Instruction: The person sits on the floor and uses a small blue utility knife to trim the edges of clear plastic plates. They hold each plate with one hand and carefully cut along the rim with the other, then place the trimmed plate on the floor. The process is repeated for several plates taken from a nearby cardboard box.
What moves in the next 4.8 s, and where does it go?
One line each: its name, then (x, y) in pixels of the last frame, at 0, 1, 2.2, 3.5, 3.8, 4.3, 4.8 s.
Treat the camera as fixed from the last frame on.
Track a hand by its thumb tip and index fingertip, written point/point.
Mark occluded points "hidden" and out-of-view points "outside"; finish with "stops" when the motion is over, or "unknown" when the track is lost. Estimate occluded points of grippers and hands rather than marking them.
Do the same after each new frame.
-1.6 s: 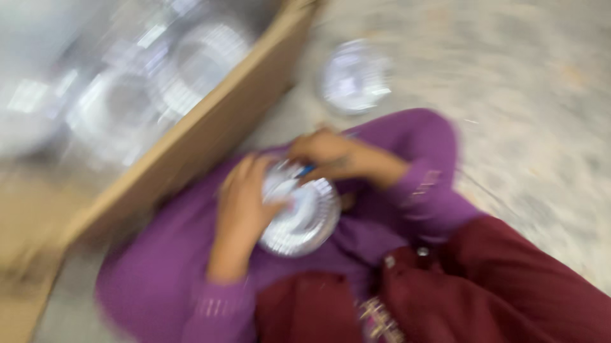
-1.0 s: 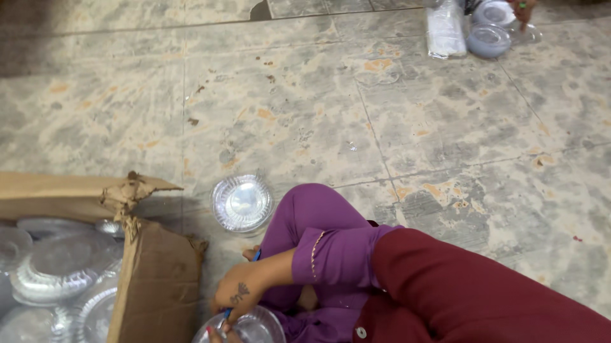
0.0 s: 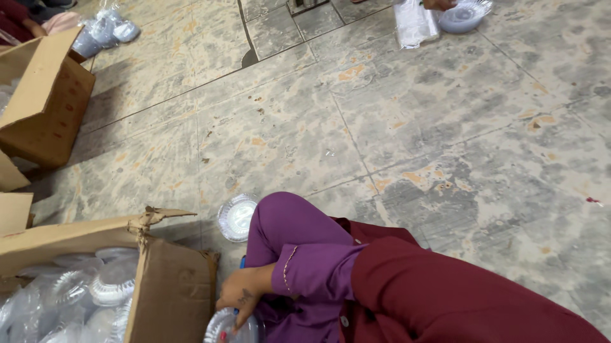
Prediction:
blue utility knife: (243, 264) hidden (289, 264) (295, 227) (283, 237) (266, 258) (268, 257)
stack of clear plastic plates: (231, 329) (250, 342) (274, 309) (253, 227) (246, 260) (258, 288) (260, 287)
left hand: (234, 318)/(217, 325) (242, 324)/(231, 319) (257, 297)/(258, 298) (308, 262)/(303, 290) (304, 289)/(293, 294) (281, 288)/(224, 290) (263, 283)/(230, 285)
right hand: (236, 337)/(223, 313) (291, 214)/(273, 225) (274, 290)/(265, 272) (267, 219)/(268, 220) (253, 248)/(254, 235) (269, 275)/(264, 258) (277, 267)/(267, 255)

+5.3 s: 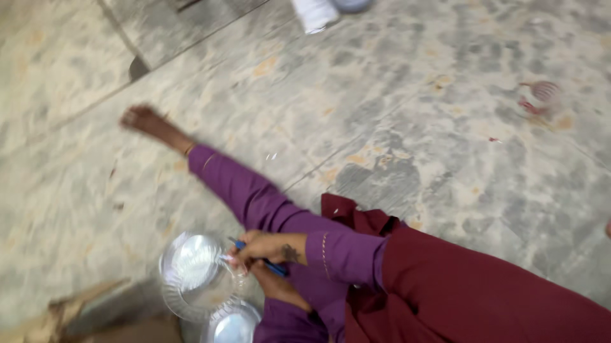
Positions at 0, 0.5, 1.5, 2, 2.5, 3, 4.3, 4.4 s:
blue utility knife: (258, 257) (267, 253) (317, 202) (325, 236) (334, 244) (299, 230) (246, 277) (241, 271)
single clear plastic plate: (202, 284) (207, 259) (278, 162) (279, 215) (298, 217) (240, 223) (251, 331) (258, 331)
left hand: (335, 311)/(318, 297) (317, 317)/(312, 307) (291, 309)/(270, 304) (329, 334)/(309, 342) outside outside (220, 341)/(231, 329) (224, 339)/(235, 331)
right hand: (227, 265)/(223, 261) (237, 247)/(232, 247) (292, 170)/(289, 172) (297, 217)/(290, 218) (308, 224)/(301, 226) (269, 218)/(261, 217) (237, 276)/(231, 272) (234, 271)/(230, 271)

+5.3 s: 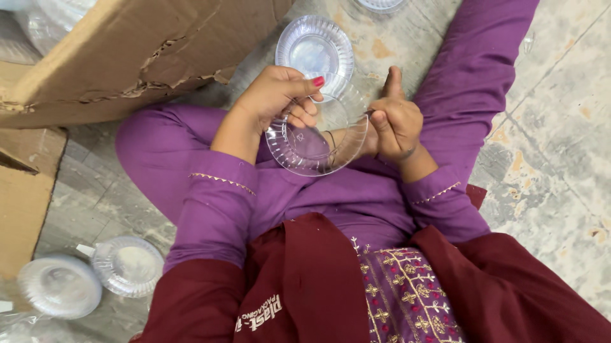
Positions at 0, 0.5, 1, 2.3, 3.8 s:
blue utility knife: (370, 114) (372, 105) (384, 93) (375, 122) (352, 106)
single clear plastic plate: (317, 126) (321, 129) (325, 97) (315, 111) (300, 125)
left hand: (318, 85)/(317, 97) (323, 82)/(321, 96) (307, 61)/(309, 59) (321, 58)/(306, 65) (324, 76)/(312, 85)
right hand: (378, 108)/(372, 108) (378, 117)/(365, 106) (363, 90)/(363, 76) (377, 110)/(369, 133) (335, 139)/(347, 113)

